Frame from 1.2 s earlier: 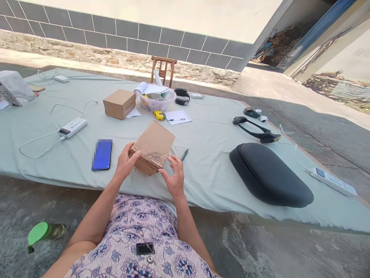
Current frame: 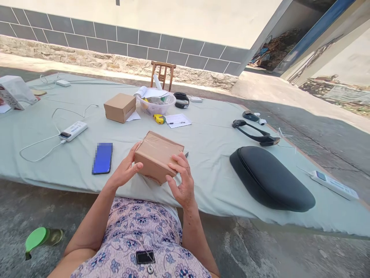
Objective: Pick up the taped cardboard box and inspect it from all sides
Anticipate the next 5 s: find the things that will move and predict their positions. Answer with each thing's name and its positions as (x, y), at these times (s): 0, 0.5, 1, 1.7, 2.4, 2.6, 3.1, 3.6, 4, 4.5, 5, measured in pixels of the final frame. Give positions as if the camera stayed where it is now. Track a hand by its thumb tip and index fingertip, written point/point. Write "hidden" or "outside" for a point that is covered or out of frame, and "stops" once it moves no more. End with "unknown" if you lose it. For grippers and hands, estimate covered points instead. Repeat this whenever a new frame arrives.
taped cardboard box: (159, 157) (162, 153) (165, 154) (160, 151) (167, 141) (166, 140) (161, 149) (162, 157) (159, 159) (154, 156) (155, 151)
left hand: (142, 160)/(144, 144) (141, 158)/(142, 144) (149, 167)/(147, 147) (150, 161)/(139, 152) (147, 164)/(144, 147) (144, 165)/(146, 151) (145, 161)/(150, 154) (145, 165)/(149, 159) (155, 165)/(149, 161) (143, 161)/(131, 140) (136, 164)/(133, 161)
right hand: (170, 174)/(168, 165) (173, 176)/(169, 172) (172, 170)/(188, 155) (174, 170)/(173, 167) (170, 168)/(188, 157) (174, 166)/(191, 158) (157, 170)/(167, 161) (170, 165)/(190, 157) (172, 166)/(183, 158) (173, 169)/(174, 165) (170, 171)/(171, 173)

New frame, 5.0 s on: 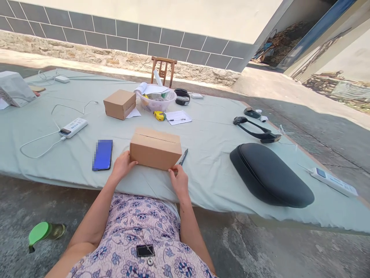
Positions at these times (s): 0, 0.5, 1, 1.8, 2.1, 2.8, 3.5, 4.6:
taped cardboard box: (155, 148) (161, 147) (158, 151) (160, 155) (161, 153) (163, 152) (160, 150) (157, 147)
left hand: (136, 160)/(133, 157) (153, 161)/(135, 145) (139, 155)/(135, 146) (140, 152)/(135, 144) (148, 157)/(138, 141) (154, 163)/(145, 144) (151, 159)/(142, 143) (151, 155)/(144, 133)
right hand: (170, 168)/(171, 169) (164, 164)/(179, 161) (177, 164)/(178, 160) (175, 167)/(186, 156) (170, 166)/(184, 155) (168, 165)/(181, 154) (177, 163)/(181, 153) (160, 151)/(154, 139)

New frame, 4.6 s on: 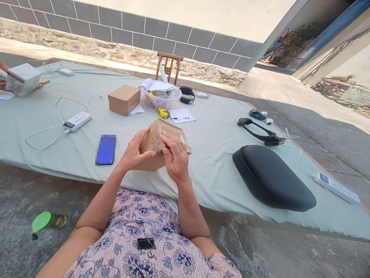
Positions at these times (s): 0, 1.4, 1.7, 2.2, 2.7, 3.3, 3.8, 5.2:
black marker pen: (190, 153) (190, 153) (190, 153) (190, 153) (190, 153) (184, 160) (191, 158) (189, 157)
left hand: (156, 151)/(149, 129) (172, 173)/(152, 142) (174, 176)/(159, 146) (165, 164)/(152, 143) (158, 160)/(144, 140) (157, 159)/(146, 141) (157, 158)/(147, 142) (103, 147)/(101, 151)
right hand: (165, 148)/(160, 136) (178, 141)/(176, 134) (181, 138)/(177, 137) (174, 140)/(173, 136) (172, 149)/(175, 138) (189, 151)/(184, 144) (191, 156)/(190, 152) (188, 157)/(189, 149)

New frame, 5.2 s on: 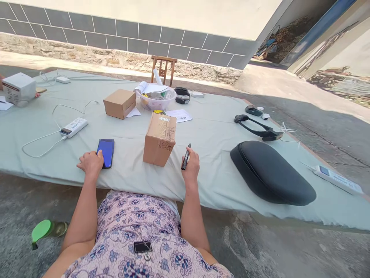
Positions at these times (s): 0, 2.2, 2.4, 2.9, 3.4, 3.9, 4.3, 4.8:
taped cardboard box: (160, 140) (160, 140) (160, 140) (160, 140) (159, 136) (153, 146) (156, 152) (163, 147)
left hand: (100, 152)/(99, 155) (99, 151)/(95, 154) (104, 150)/(102, 152) (146, 146)/(138, 131) (173, 142)/(169, 133) (133, 137)/(136, 139) (134, 137)/(135, 144) (147, 129)/(143, 131)
right hand: (186, 157)/(186, 148) (172, 175)/(169, 170) (175, 171)/(172, 167) (180, 163)/(178, 157) (162, 165)/(165, 154) (169, 154)/(169, 149) (173, 155)/(177, 145) (168, 157)/(181, 141)

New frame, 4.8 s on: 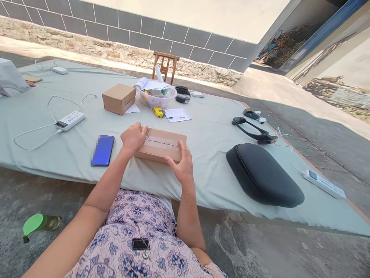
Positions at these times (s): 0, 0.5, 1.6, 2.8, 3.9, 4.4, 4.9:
left hand: (146, 126)/(142, 128) (149, 144)/(147, 133) (144, 144)/(141, 133) (151, 132)/(149, 125) (163, 128)/(165, 125) (156, 149)/(156, 142) (145, 157)/(146, 146)
right hand: (165, 155)/(179, 140) (168, 153)/(179, 140) (179, 150)/(182, 142) (176, 137)/(174, 131) (161, 155)/(172, 153) (164, 153)/(169, 152) (162, 162)/(163, 164)

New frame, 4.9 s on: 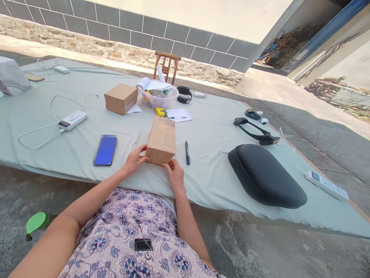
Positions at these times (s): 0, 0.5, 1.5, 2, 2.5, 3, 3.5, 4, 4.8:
taped cardboard box: (161, 141) (161, 140) (164, 144) (165, 145) (161, 146) (159, 148) (159, 146) (161, 147) (158, 149)
left hand: (147, 157)/(148, 146) (145, 159)/(146, 160) (154, 160)/(149, 143) (148, 159)/(147, 150) (156, 156)/(147, 150) (149, 152)/(144, 144) (152, 157)/(145, 143) (149, 159)/(148, 146) (135, 141)/(139, 132)
right hand: (164, 162)/(165, 164) (164, 164)/(165, 166) (155, 165)/(151, 169) (180, 162)/(190, 158) (161, 158)/(171, 154) (169, 166)/(167, 159) (153, 161)/(151, 158) (175, 150)/(179, 146) (169, 162)/(181, 146)

